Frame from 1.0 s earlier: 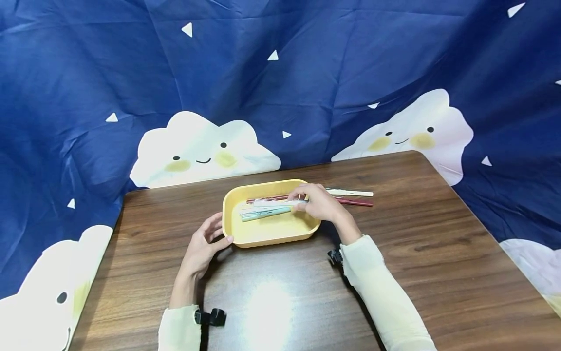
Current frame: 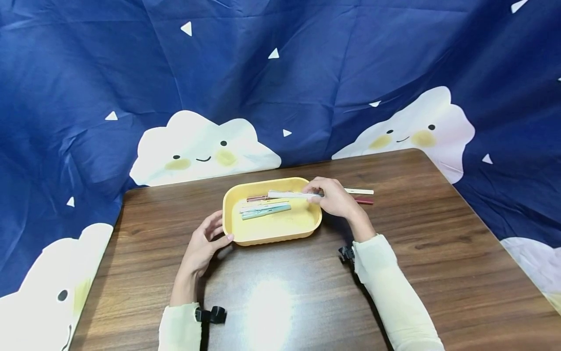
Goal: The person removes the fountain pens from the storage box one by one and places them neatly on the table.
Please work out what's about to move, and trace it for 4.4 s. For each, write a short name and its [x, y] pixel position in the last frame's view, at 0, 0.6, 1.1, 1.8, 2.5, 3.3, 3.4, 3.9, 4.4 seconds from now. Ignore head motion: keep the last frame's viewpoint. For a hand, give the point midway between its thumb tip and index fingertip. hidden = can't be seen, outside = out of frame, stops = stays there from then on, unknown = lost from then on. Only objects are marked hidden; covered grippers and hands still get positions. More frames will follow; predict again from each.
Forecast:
pale blue-white fountain pen: [295, 195] [304, 192] [313, 192] [322, 194] [339, 196] [347, 202] stops
right hand: [312, 196] [321, 194] [330, 195] [338, 197] [354, 199] [364, 204] [365, 204] [365, 201] [365, 198]

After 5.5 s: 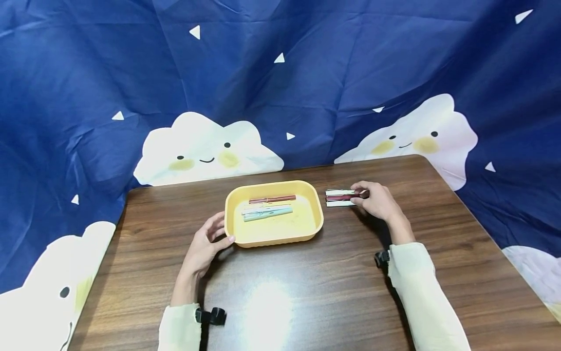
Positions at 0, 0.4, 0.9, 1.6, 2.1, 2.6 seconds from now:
right hand: [357, 194] [352, 186] [339, 184] [310, 189] [296, 196] [287, 201]

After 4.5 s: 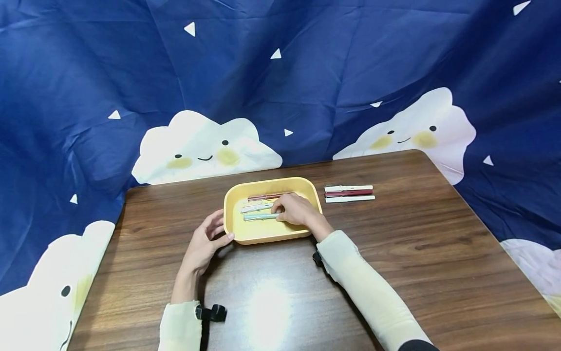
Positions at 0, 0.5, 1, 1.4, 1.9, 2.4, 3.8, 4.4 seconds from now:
teal fountain pen: [268, 216] [269, 213] [270, 207] [274, 201] [280, 197] [291, 194] [341, 188] [348, 199]
right hand: [280, 216] [281, 213] [283, 208] [289, 203] [295, 200] [305, 196] [354, 190] [360, 200]

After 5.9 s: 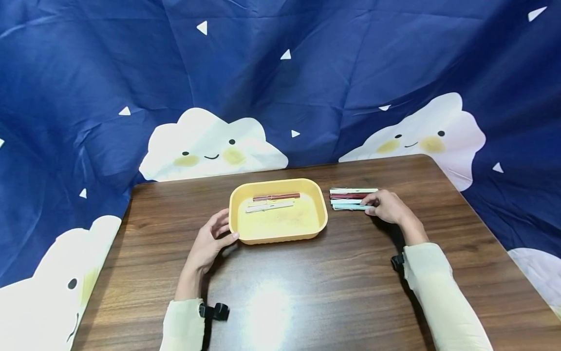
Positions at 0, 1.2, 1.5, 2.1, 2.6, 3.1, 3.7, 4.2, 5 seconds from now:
right hand: [369, 208] [368, 201] [364, 197] [354, 192] [339, 189] [329, 187] [317, 189] [306, 190] [289, 199]

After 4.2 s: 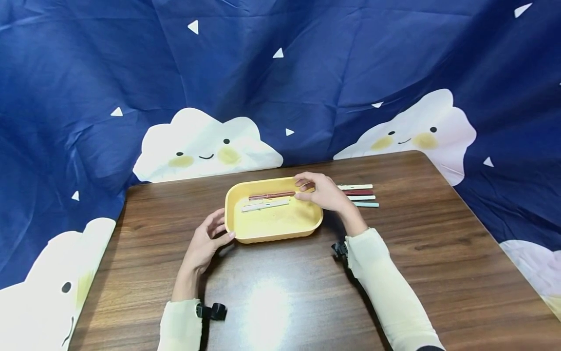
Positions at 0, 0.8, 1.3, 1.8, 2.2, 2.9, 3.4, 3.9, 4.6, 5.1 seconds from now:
pale pink fountain pen: [266, 206] [266, 206] [266, 206] [266, 206] [264, 208] [265, 209] [266, 208] [266, 206] [268, 200] [271, 195]
right hand: [301, 188] [284, 197] [281, 202] [280, 205] [279, 208] [281, 212] [281, 211] [281, 208] [285, 201] [289, 196]

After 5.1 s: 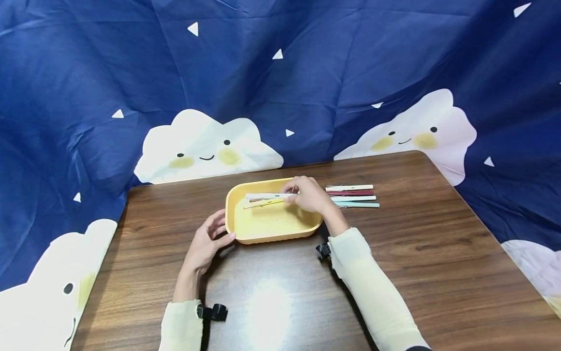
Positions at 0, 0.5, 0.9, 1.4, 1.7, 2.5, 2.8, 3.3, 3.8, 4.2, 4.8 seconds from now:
pale pink fountain pen: [271, 196] [276, 193] [282, 192] [297, 189] [305, 191] [322, 191] [326, 194] [330, 197] [340, 198] [346, 199] [352, 206]
right hand: [290, 197] [295, 194] [301, 193] [316, 190] [322, 192] [340, 193] [344, 195] [349, 198] [356, 201] [363, 203] [368, 208]

